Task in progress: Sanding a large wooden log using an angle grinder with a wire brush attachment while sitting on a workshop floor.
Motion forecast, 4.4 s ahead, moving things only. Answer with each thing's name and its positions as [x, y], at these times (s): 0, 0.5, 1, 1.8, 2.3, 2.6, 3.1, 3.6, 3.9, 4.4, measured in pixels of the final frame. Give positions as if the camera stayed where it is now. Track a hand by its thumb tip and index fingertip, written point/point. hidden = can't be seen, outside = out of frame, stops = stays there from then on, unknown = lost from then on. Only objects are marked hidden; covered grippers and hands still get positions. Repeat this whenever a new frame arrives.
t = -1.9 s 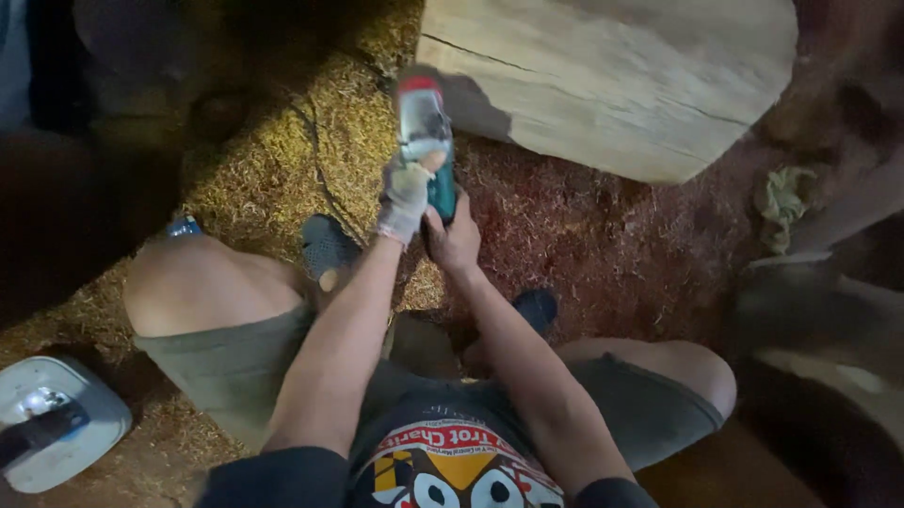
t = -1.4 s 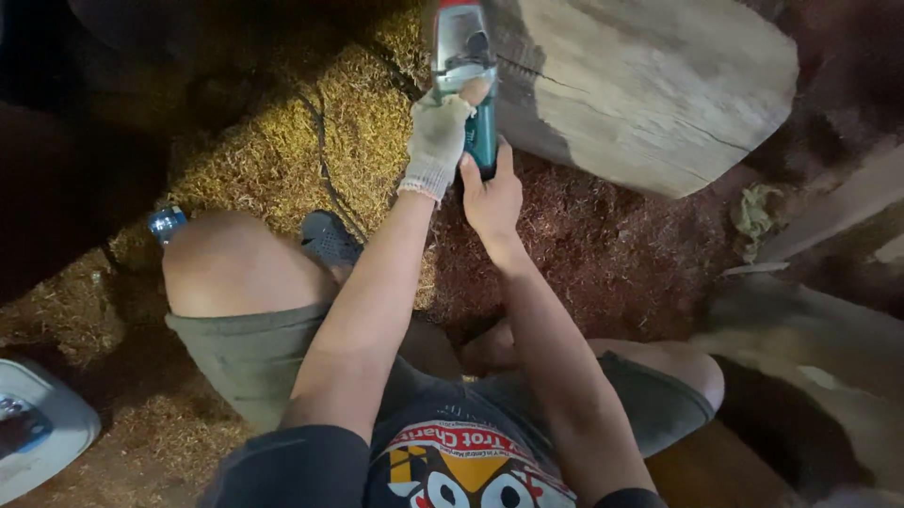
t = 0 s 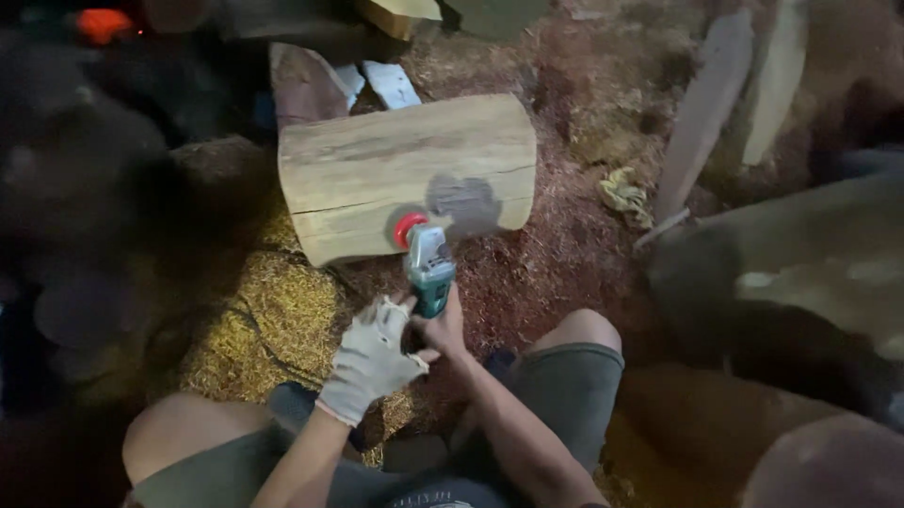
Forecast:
green angle grinder with red wire brush: [429, 265] [464, 259] [449, 262] [455, 273] [406, 287] [361, 314] [210, 338] [175, 337] [193, 340] [244, 309]
large pale wooden log: [407, 176] [407, 176] [407, 176] [407, 176] [407, 176] [407, 176] [407, 176] [416, 197] [410, 188] [425, 161]
left hand: [426, 355]/[402, 298] [428, 351]/[429, 325] [435, 395]/[419, 351] [285, 473]/[248, 467] [340, 396]/[343, 407] [358, 395]/[368, 367] [244, 364]/[234, 370] [217, 367]/[194, 381] [234, 355]/[193, 369] [384, 190]/[342, 180]
right hand: [407, 317]/[431, 278] [431, 305]/[465, 272] [417, 310]/[444, 279] [418, 307]/[444, 281] [382, 333]/[396, 298] [342, 362]/[341, 331] [358, 249]/[360, 234] [377, 198]/[387, 170] [364, 195]/[375, 166] [435, 284]/[444, 275]

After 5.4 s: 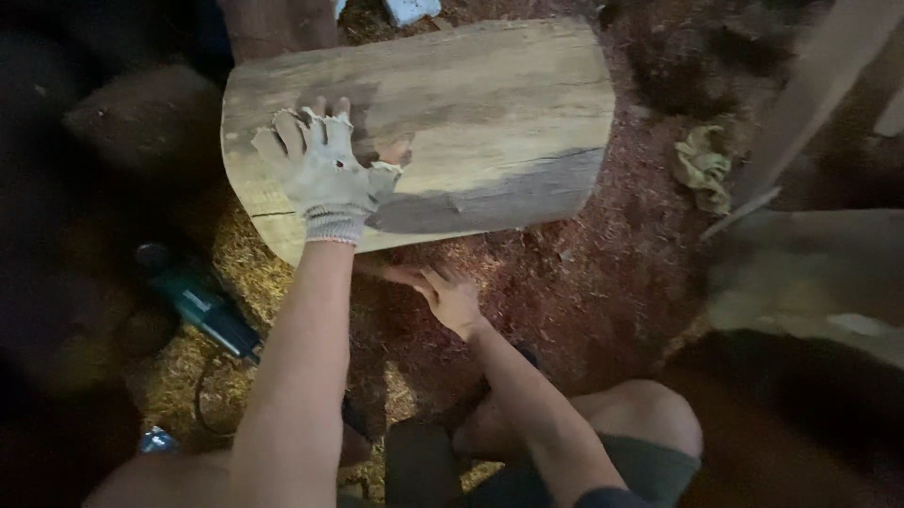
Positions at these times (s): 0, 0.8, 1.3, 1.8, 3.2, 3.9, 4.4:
large pale wooden log: [421, 138] [428, 174] [426, 196] [431, 181] [441, 165] [419, 212] [412, 210]
small reddish wooden block: [398, 271] [467, 310] [464, 312] [464, 312] [464, 312] [464, 312] [462, 327]
left hand: [406, 155]/[339, 102] [413, 282]/[371, 238] [397, 268]/[346, 229] [274, 220]/[231, 220] [286, 225]/[298, 230] [280, 251]/[213, 256] [267, 244]/[210, 238]
right hand: [424, 285]/[426, 267] [477, 304]/[480, 299] [601, 248]/[599, 252] [608, 120]/[604, 149] [610, 141]/[616, 151] [637, 246]/[642, 231] [481, 329]/[476, 288]

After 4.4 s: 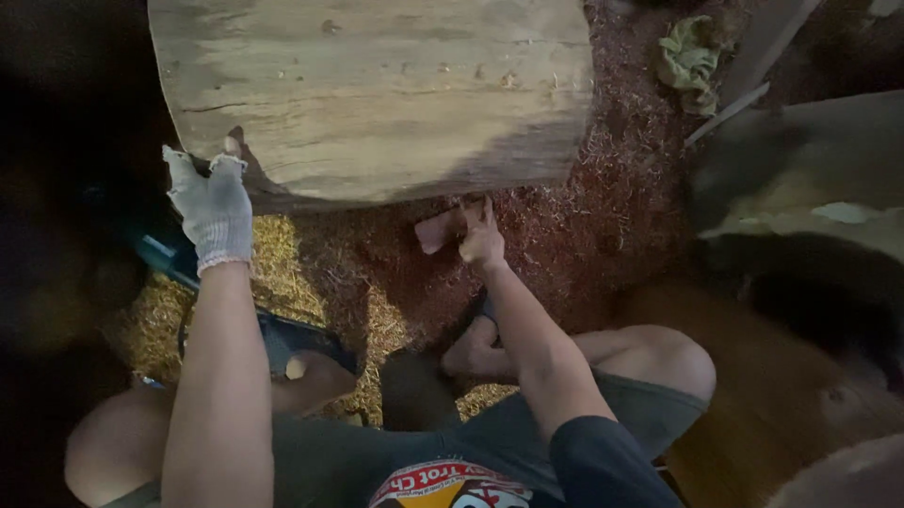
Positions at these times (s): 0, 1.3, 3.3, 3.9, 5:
green angle grinder with red wire brush: [158, 247] [158, 247] [48, 337] [187, 290] [286, 294]
large pale wooden log: [374, 87] [389, 77] [382, 136] stops
left hand: [229, 143]/[168, 141] [221, 129]/[168, 117] [85, 318]/[48, 318] [209, 330]/[198, 300] [275, 295]/[304, 280]
right hand: [471, 237]/[462, 196] [408, 212]/[417, 180] [260, 180]/[274, 159] [286, 148]/[270, 119] [301, 311]/[305, 274]

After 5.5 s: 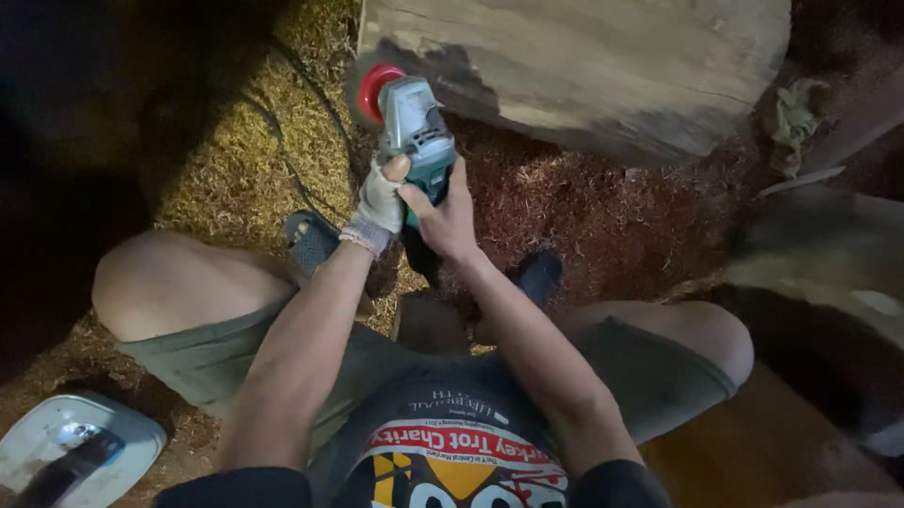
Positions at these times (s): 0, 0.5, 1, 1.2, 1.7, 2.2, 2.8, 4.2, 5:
green angle grinder with red wire brush: [421, 152] [421, 151] [409, 150] [427, 150] [409, 146] [401, 143] [409, 146] [462, 159] [372, 149]
left hand: [399, 159]/[423, 137] [384, 154]/[410, 140] [381, 170]/[405, 142] [389, 168]/[412, 135] [384, 166]/[412, 132] [377, 161]/[407, 128] [388, 162]/[416, 123] [425, 166]/[442, 145] [358, 171]/[353, 156]
right hand: [403, 187]/[435, 148] [397, 188]/[442, 145] [385, 188]/[441, 143] [404, 184]/[455, 147] [396, 183]/[445, 141] [389, 182]/[435, 143] [390, 183]/[436, 143] [453, 196]/[489, 170] [367, 192]/[393, 152]

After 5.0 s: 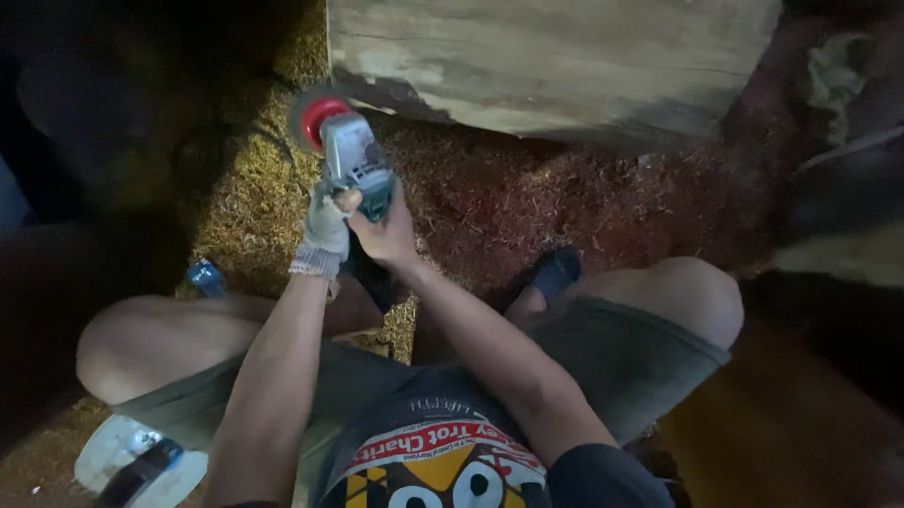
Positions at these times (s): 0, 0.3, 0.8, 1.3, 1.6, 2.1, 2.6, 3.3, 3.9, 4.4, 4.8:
green angle grinder with red wire brush: [357, 169] [358, 156] [370, 150] [382, 151] [349, 158] [479, 161] [330, 146] [364, 134] [367, 130] [359, 128] [362, 99]
left hand: [353, 191]/[348, 178] [349, 181]/[360, 152] [358, 177]/[359, 148] [369, 181]/[377, 145] [337, 184]/[346, 151] [469, 193]/[466, 169] [321, 168]/[344, 140] [348, 155]/[386, 119] [336, 145]/[386, 107] [337, 148]/[369, 109] [342, 122]/[382, 86]
right hand: [343, 210]/[371, 169] [343, 197]/[378, 162] [352, 190]/[391, 153] [355, 189]/[390, 156] [335, 200]/[376, 155] [446, 199]/[479, 176] [326, 190]/[365, 139] [358, 178]/[393, 106] [368, 171]/[409, 117] [359, 172]/[388, 100] [364, 150]/[387, 79]

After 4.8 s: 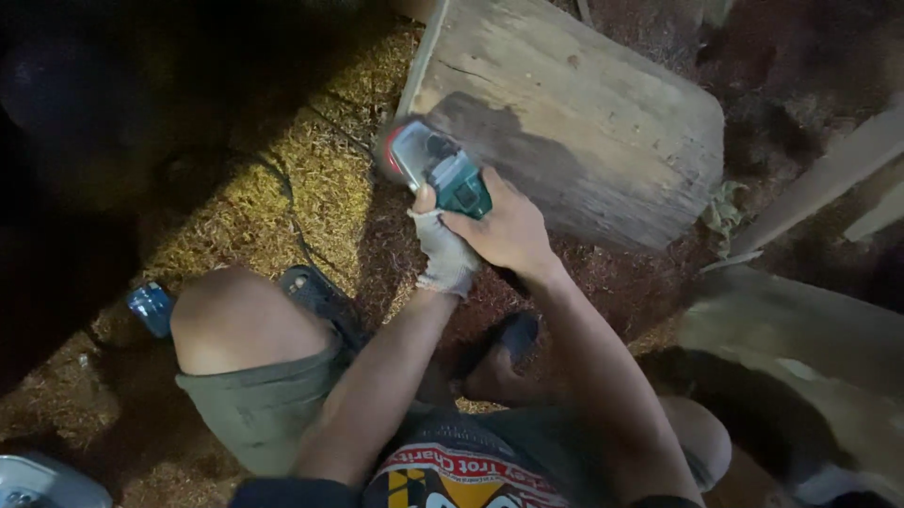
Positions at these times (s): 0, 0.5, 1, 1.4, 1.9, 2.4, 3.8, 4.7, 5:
green angle grinder with red wire brush: [445, 172] [478, 145] [466, 166] [389, 167] [360, 154] [449, 186] [529, 228] [452, 193] [504, 233]
left hand: [418, 186]/[455, 163] [448, 156]/[466, 151] [473, 186]/[469, 169] [375, 176]/[372, 161] [352, 170]/[358, 159] [461, 208]/[454, 185] [535, 251]/[525, 241] [455, 217]/[455, 197] [517, 259]/[514, 243]
right hand: [446, 217]/[476, 163] [458, 199]/[487, 155] [442, 204]/[461, 178] [366, 208]/[398, 178] [351, 189]/[373, 170] [420, 219]/[444, 197] [496, 251]/[514, 239] [427, 229]/[455, 205] [471, 254]/[492, 241]

